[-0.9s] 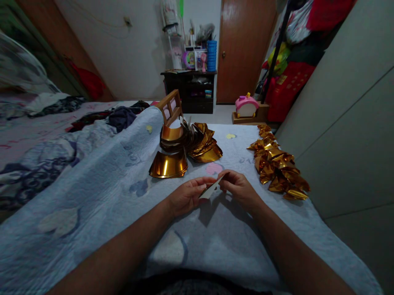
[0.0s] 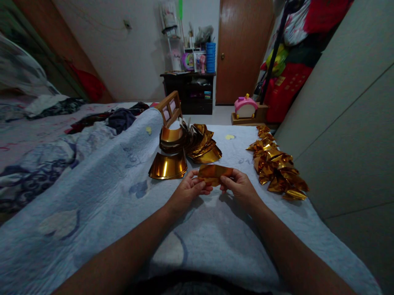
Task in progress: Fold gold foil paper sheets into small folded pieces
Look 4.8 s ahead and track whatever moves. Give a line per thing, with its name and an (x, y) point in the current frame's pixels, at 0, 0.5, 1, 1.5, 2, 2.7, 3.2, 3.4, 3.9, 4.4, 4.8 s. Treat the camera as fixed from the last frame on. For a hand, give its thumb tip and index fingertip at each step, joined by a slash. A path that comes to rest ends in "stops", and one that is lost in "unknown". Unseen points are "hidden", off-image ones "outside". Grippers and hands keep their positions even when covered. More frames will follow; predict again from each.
gold foil paper sheet with white back: (214, 175) (214, 182) (213, 187) (213, 183) (210, 179) (211, 183) (214, 184) (215, 189) (217, 195) (219, 199) (219, 200)
left hand: (207, 182)/(204, 175) (208, 183)/(205, 184) (204, 189)/(208, 184) (207, 185)/(210, 181) (204, 178)/(208, 178) (205, 186)/(203, 179) (204, 190)/(206, 181) (205, 185)/(209, 187) (209, 193)/(212, 191) (209, 197)/(215, 188) (212, 197)/(222, 190)
right hand: (218, 177)/(220, 177) (217, 187)/(219, 181) (220, 189)/(217, 185) (220, 185)/(217, 184) (219, 182)/(220, 181) (224, 189)/(221, 178) (223, 187)/(220, 175) (225, 186)/(219, 183) (220, 185)/(219, 186) (222, 189)/(218, 189) (225, 189)/(219, 190)

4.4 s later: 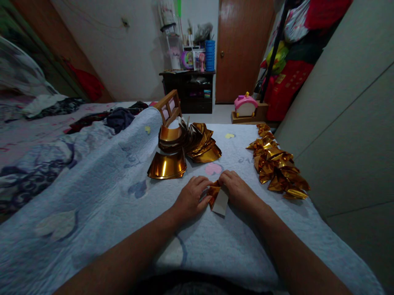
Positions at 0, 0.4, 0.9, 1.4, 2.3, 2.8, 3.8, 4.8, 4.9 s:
gold foil paper sheet with white back: (219, 198) (219, 199) (219, 197) (216, 193) (215, 194) (216, 191) (214, 191) (220, 191) (220, 190)
left hand: (209, 197)/(215, 187) (212, 197)/(222, 189) (214, 197)/(222, 193) (212, 193)/(218, 191) stops
right hand: (221, 189)/(217, 188) (224, 189)/(219, 189) (226, 189)/(218, 183) (223, 201)/(218, 197) (220, 208)/(217, 202) unknown

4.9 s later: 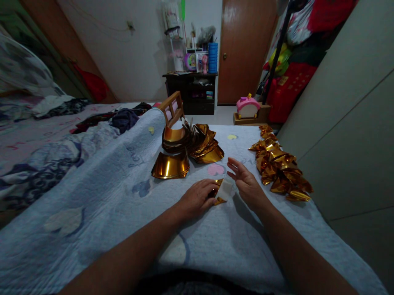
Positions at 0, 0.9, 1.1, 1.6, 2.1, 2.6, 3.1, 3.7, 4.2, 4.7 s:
right hand: (235, 185)/(226, 163) (236, 182)/(242, 188) (238, 180)/(250, 185) (243, 175)/(258, 182) (243, 176)/(257, 181) (234, 178)/(232, 177) (226, 210)/(221, 205) unknown

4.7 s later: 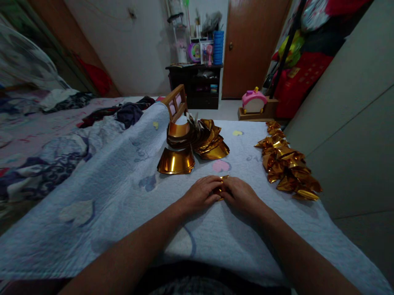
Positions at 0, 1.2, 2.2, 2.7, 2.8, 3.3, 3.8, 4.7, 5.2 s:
left hand: (220, 198)/(226, 187) (221, 200)/(219, 197) (222, 198)/(219, 197) (222, 198)/(219, 196) (222, 198)/(219, 196) (221, 198)/(219, 196) (221, 197)/(219, 196) (222, 198)/(220, 194) (220, 196)/(222, 193)

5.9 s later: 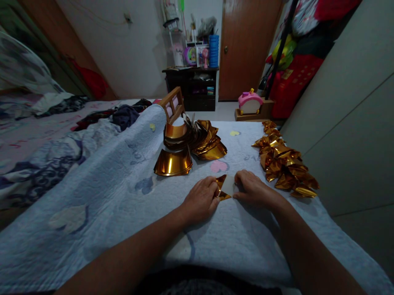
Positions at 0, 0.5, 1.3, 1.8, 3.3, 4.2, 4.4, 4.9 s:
gold foil paper sheet with white back: (223, 188) (224, 187) (223, 187) (221, 180) (218, 191) stops
left hand: (218, 198)/(219, 197) (219, 199)/(223, 187) (219, 194)/(218, 184) (219, 183)/(215, 178) (209, 178)/(214, 172) (213, 183)/(219, 182) (213, 183)/(218, 182) (211, 187)/(213, 188)
right hand: (237, 192)/(236, 186) (232, 182)/(231, 178) (230, 177)/(230, 173) (229, 176)/(229, 168) (223, 188)/(224, 180) (225, 191)/(216, 184) (223, 190)/(217, 184) (218, 189)/(212, 187)

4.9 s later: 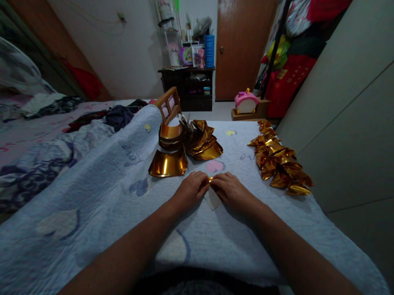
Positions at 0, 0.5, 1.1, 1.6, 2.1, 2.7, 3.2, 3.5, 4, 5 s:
left hand: (207, 187)/(209, 188) (208, 208)/(210, 198) (211, 204)/(214, 205) (215, 199)/(216, 201) (212, 197)/(213, 198) stops
right hand: (214, 188)/(207, 187) (217, 191)/(212, 193) (218, 192)/(213, 193) (217, 194)/(214, 194) (216, 193)/(218, 197) (217, 195)/(217, 197) (217, 197)/(218, 196) (218, 196)/(219, 197) (216, 197)/(216, 195) (213, 196)/(214, 192)

